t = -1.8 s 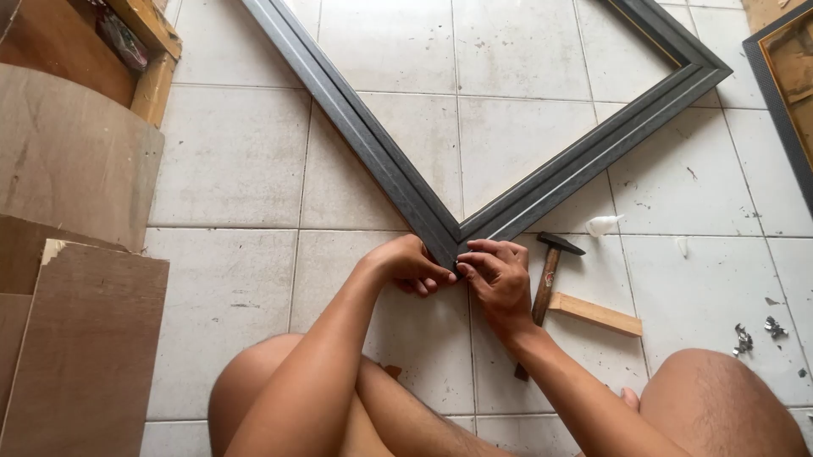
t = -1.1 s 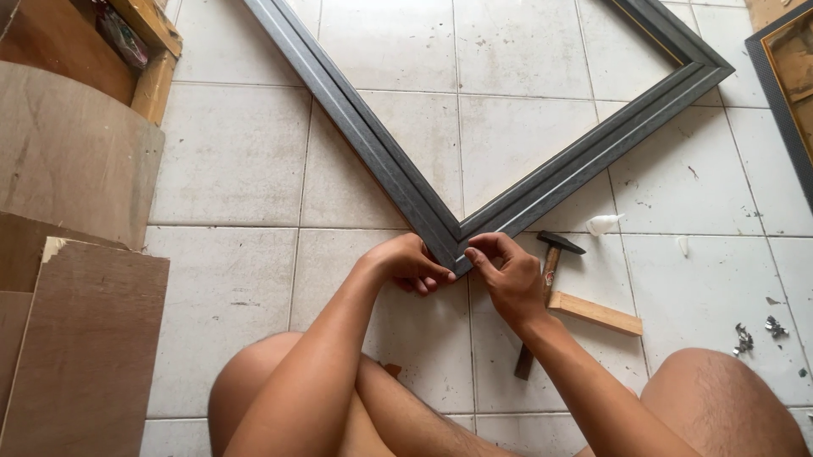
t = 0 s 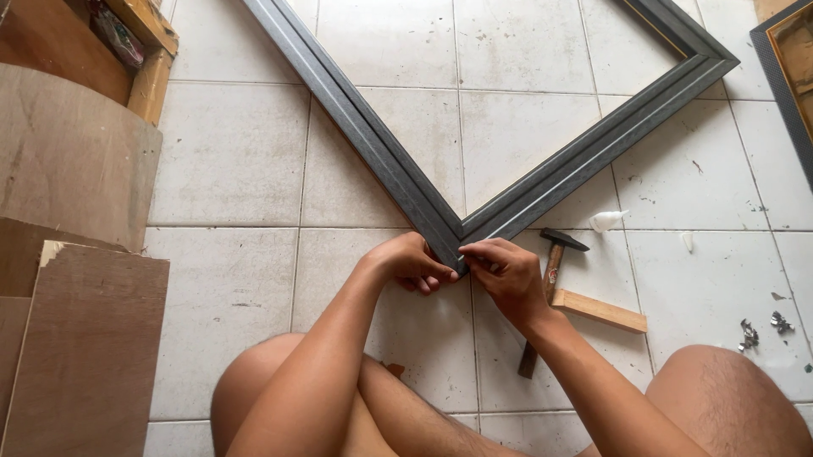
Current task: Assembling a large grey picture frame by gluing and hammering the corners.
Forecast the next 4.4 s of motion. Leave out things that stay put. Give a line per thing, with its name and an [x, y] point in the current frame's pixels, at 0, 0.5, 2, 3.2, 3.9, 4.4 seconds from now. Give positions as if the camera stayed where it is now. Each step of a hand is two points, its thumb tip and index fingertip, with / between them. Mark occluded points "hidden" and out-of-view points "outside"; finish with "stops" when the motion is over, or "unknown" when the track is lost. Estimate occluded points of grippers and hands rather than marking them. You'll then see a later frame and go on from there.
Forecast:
hammer with wooden handle: [550, 282] [550, 282] [566, 293] [508, 318] [495, 323] [514, 331]
left hand: [454, 283]/[439, 283] [452, 282]/[438, 282] [452, 283]/[426, 306] [448, 278]/[420, 300] stops
right hand: [467, 257]/[460, 251] [464, 261]/[472, 220] [548, 279]/[573, 254] [494, 297]/[480, 252] [480, 301]/[470, 256] [496, 297]/[507, 263]

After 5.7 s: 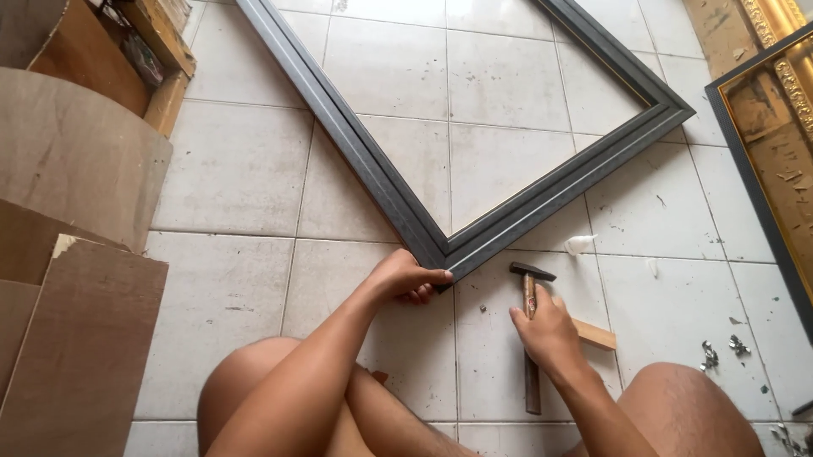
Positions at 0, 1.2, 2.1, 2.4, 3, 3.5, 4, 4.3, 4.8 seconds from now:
hammer with wooden handle: [530, 320] [522, 305] [522, 305] [522, 305] [522, 305] [522, 305] [528, 336] [540, 344] [495, 335]
right hand: [512, 313]/[534, 290] [473, 270]/[469, 261] [457, 270]/[464, 233] [457, 272]/[467, 236] [457, 271]/[467, 237] [470, 268]/[484, 233] [516, 324]/[536, 283] [517, 306]/[516, 294] [478, 310]/[466, 270]

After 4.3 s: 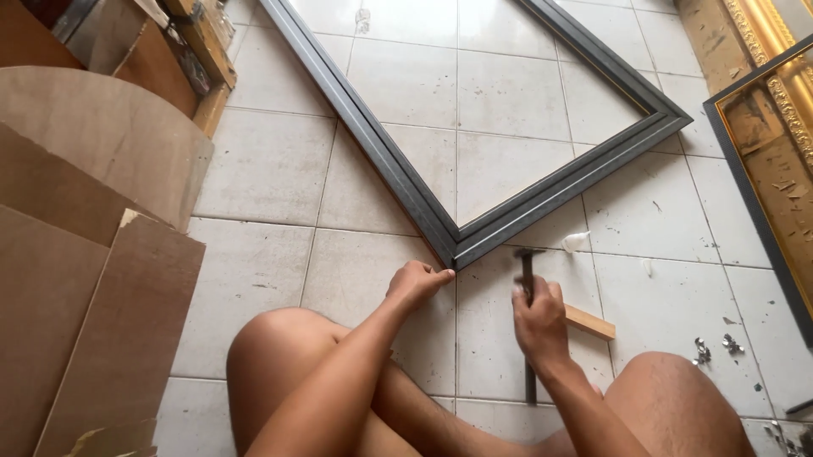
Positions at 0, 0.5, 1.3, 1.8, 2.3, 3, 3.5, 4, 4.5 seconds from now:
hammer with wooden handle: [528, 305] [486, 287] [488, 277] [478, 280] [482, 278] [483, 285] [507, 326] [496, 343] [496, 343]
small wooden block: [584, 321] [584, 321] [584, 321] [584, 321] [584, 321] [584, 321] [584, 321] [551, 306] [489, 194]
left hand: [450, 275]/[437, 293] [445, 275]/[432, 284] [448, 278]/[432, 281] [449, 278]/[433, 279] [450, 280]/[434, 283] [449, 281]/[434, 283] [450, 275]/[437, 276] [444, 248]/[430, 258] [448, 233]/[427, 261]
right hand: [518, 291]/[519, 282] [481, 289]/[471, 252] [482, 281]/[472, 241] [474, 290]/[468, 252] [477, 286]/[469, 245] [479, 297]/[470, 259] [494, 301]/[492, 324] [555, 315]/[551, 294] [485, 201]/[490, 194]

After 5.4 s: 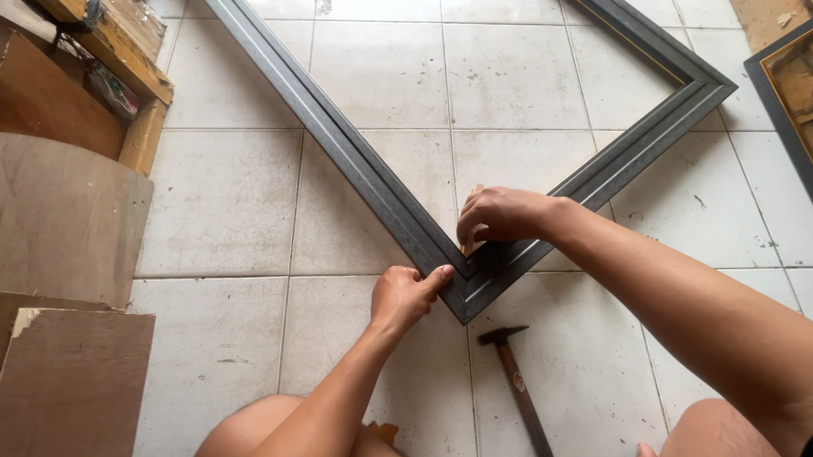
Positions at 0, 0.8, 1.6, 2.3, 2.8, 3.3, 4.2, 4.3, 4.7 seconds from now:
large grey picture frame: [588, 187] [590, 188] [584, 215] [619, 210] [589, 201] [592, 194] stops
small metal V-nail: hidden hidden hidden hidden [625, 252] [470, 266] [471, 265] [470, 265] [478, 253]
left hand: [447, 267]/[436, 302] [451, 276]/[429, 306] [467, 256]/[452, 224] [460, 251]/[435, 218] [432, 254]/[400, 254] [436, 255]/[404, 261] [441, 256]/[403, 261] stops
right hand: [474, 243]/[465, 250] [480, 225]/[459, 227] outside [790, 387]/[787, 388] [639, 272]/[627, 251] [473, 269]/[468, 265] [473, 269]/[475, 241] [470, 271]/[471, 240] [478, 250]/[475, 244]

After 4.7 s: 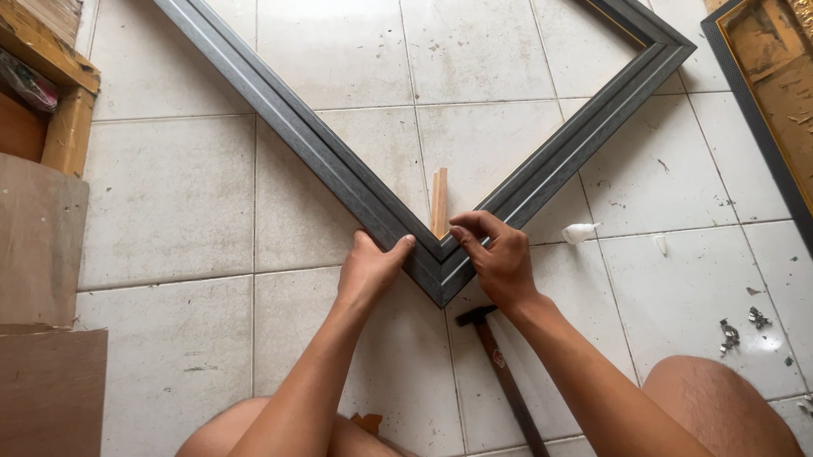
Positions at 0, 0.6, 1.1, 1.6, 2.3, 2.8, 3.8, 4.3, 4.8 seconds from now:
hammer with wooden handle: [503, 371] [503, 371] [503, 371] [503, 371] [503, 371] [519, 350] [483, 293] [477, 300] [476, 295]
small metal V-nail: [450, 231] [446, 243] [444, 247] [444, 246] hidden hidden hidden hidden hidden
left hand: [413, 240]/[375, 245] [414, 239]/[377, 246] [414, 240]/[377, 247] [413, 240]/[376, 248] [419, 252]/[372, 246] [433, 288]/[354, 256] stops
right hand: [449, 228]/[445, 222] [454, 243]/[440, 233] [451, 248]/[459, 195] [452, 248]/[461, 198] [465, 266]/[468, 260] [501, 330]/[507, 333] [485, 315]/[471, 270] [482, 320]/[463, 277] [485, 317]/[463, 272]

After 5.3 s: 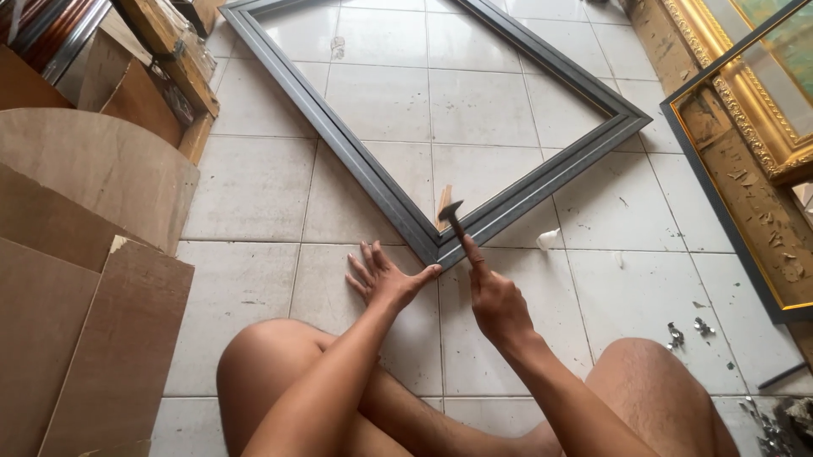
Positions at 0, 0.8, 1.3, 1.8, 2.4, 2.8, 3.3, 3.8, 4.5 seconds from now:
large grey picture frame: [539, 184] [538, 183] [540, 184] [538, 183] [530, 185] [536, 185] [529, 176] [507, 167] [492, 155]
hammer with wooden handle: [474, 255] [474, 254] [470, 266] [474, 255] [489, 310] [485, 321] stops
left hand: [440, 270]/[378, 242] [441, 268]/[378, 241] [441, 268]/[378, 242] [440, 267]/[378, 241] [430, 246]/[381, 230] [412, 236]/[419, 251] [413, 202]/[406, 226] [380, 176]/[378, 202] [349, 161]/[322, 135]
right hand: [475, 270]/[464, 234] [474, 269]/[466, 234] [472, 279]/[460, 246] [473, 270]/[465, 234] [484, 324]/[511, 341] [486, 340]/[495, 342] [480, 304]/[487, 323] [527, 188]/[500, 202] [548, 130]/[542, 144]

